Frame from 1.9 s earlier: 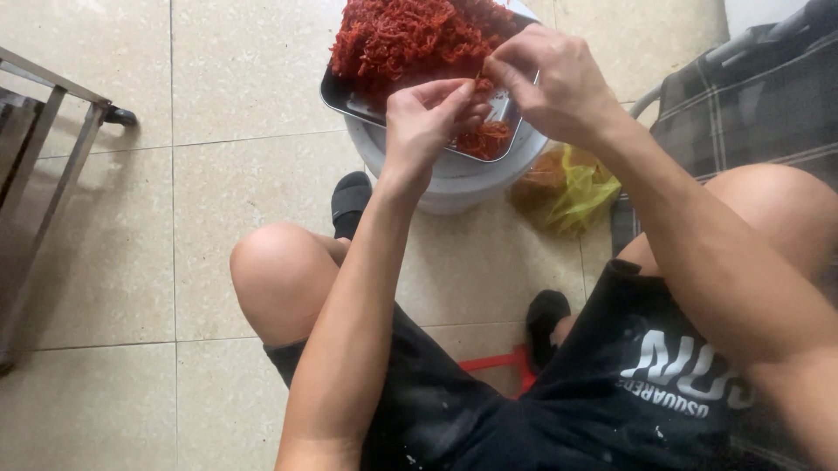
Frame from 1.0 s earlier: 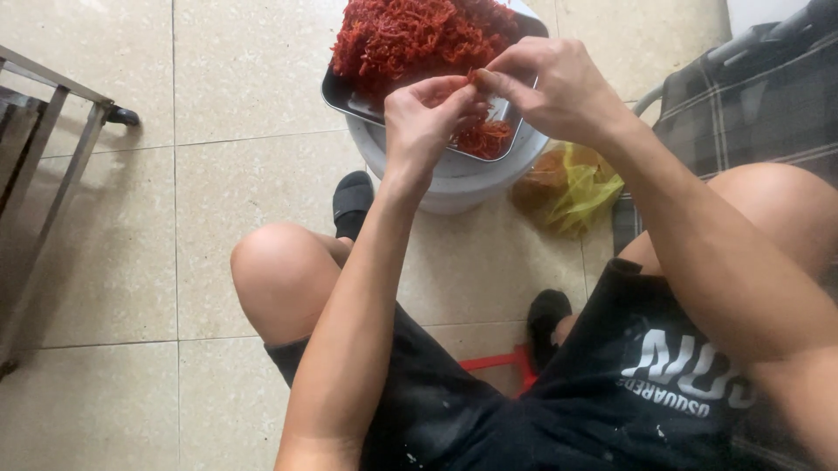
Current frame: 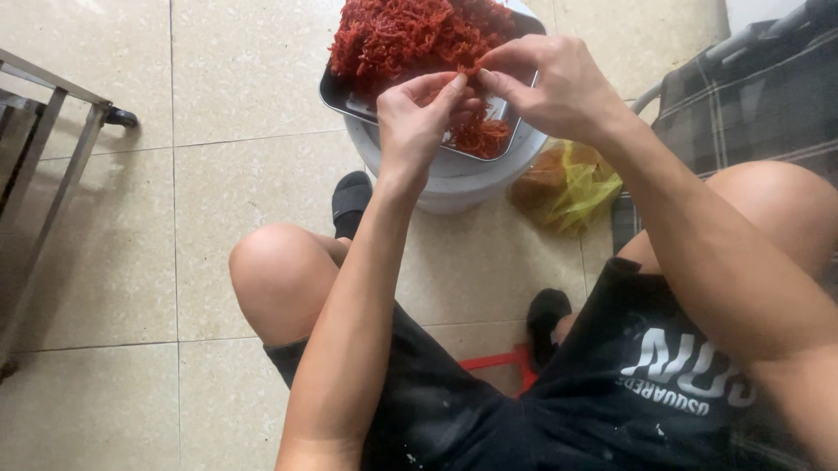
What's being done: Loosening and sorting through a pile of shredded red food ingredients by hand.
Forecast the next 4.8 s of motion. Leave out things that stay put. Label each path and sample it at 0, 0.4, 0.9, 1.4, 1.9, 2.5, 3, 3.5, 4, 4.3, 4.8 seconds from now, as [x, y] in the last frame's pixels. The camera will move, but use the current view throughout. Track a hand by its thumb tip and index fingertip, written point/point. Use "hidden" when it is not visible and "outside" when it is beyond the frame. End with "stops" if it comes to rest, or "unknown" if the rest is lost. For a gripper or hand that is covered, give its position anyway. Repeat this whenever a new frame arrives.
small clump of red food shreds: [470, 72] [470, 71] [464, 73] [473, 73] [463, 81] [479, 97] [478, 77] [470, 84] [474, 73] [476, 78] [464, 90]
left hand: [462, 81]/[463, 75] [463, 79]/[468, 78] [462, 79]/[463, 74] [473, 84]/[471, 81] [459, 94]/[454, 84] [441, 64]/[458, 69] [440, 96]/[454, 61] [458, 97]/[464, 84] [480, 83]/[481, 78] [471, 93]/[472, 84] [461, 96]/[460, 91]
right hand: [488, 78]/[480, 66] [481, 81]/[473, 69] [496, 57]/[493, 57] [484, 79]/[476, 73] [513, 78]/[495, 67] [489, 90]/[487, 76] [486, 77]/[489, 73] [497, 58]/[502, 60] [487, 69]/[493, 73] [494, 60]/[500, 64] [504, 47]/[510, 54]

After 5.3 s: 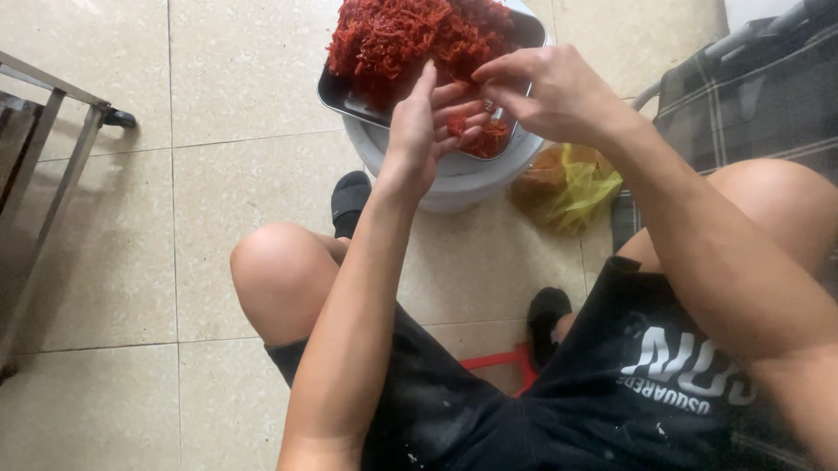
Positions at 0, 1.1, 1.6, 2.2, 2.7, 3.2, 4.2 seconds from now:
left hand: [425, 68]/[467, 89] [473, 100]/[469, 75] [470, 80]/[480, 91] [461, 95]/[468, 86] [461, 99]/[473, 80] [468, 90]/[478, 85] [454, 85]/[469, 85]
right hand: [492, 91]/[478, 73] [475, 86]/[479, 82] [481, 78]/[478, 86] [490, 83]/[488, 72] [489, 63]/[488, 65] [484, 62]/[486, 66] [490, 70]/[491, 65]

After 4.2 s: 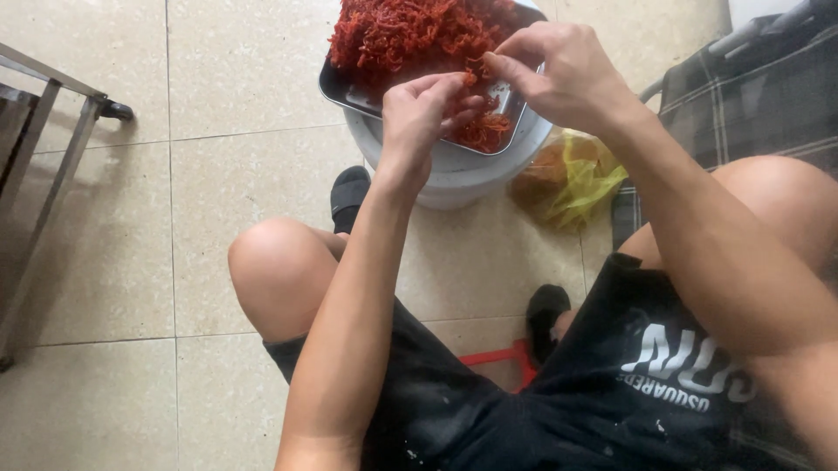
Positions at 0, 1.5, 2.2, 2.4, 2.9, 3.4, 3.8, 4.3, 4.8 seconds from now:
left hand: [456, 78]/[471, 78] [479, 81]/[479, 63] [454, 71]/[460, 66] [455, 70]/[461, 63] [474, 75]/[475, 67] [467, 79]/[469, 69] [473, 82]/[477, 67] [472, 85]/[477, 88] [454, 68]/[457, 57]
right hand: [492, 63]/[493, 58] [490, 62]/[482, 56] [508, 46]/[505, 39] [496, 67]/[491, 57] [485, 70]/[482, 69] [484, 74]/[479, 67] [486, 74]/[482, 69] [488, 69]/[491, 72] [490, 73]/[491, 71]

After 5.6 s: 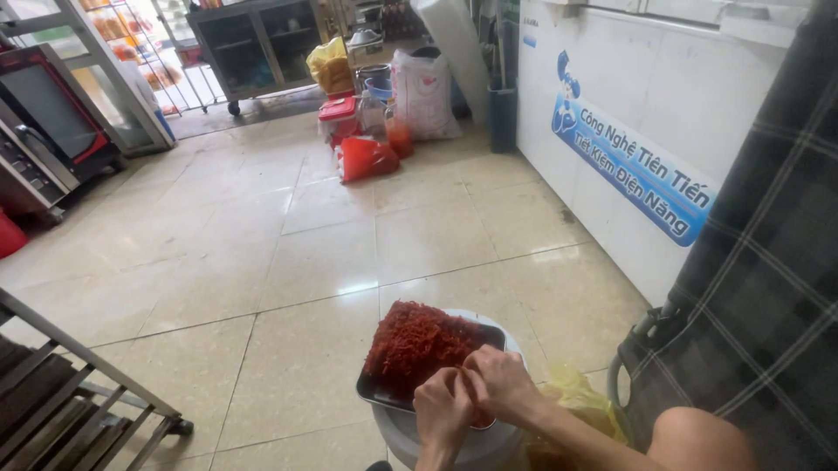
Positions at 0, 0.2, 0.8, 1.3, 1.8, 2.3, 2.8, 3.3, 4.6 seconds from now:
small clump of red food shreds: [461, 370] [463, 375] [469, 358] [476, 362] [466, 376] [474, 360] [475, 301] [474, 319] [469, 327]
left hand: [459, 378]/[464, 376] [453, 386]/[455, 376] [464, 362]/[458, 360] [445, 341]/[450, 342] [406, 326]/[425, 325] [427, 331]/[428, 326] [464, 350]/[467, 344] [455, 337]/[467, 342] [462, 335]/[469, 335]
right hand: [464, 370]/[469, 378] [475, 367]/[478, 377] [479, 360]/[476, 349] [502, 363]/[486, 364] [477, 374]/[477, 384] [484, 364]/[476, 360] [480, 306]/[478, 284] [480, 322]/[474, 316] [473, 323]/[470, 315]

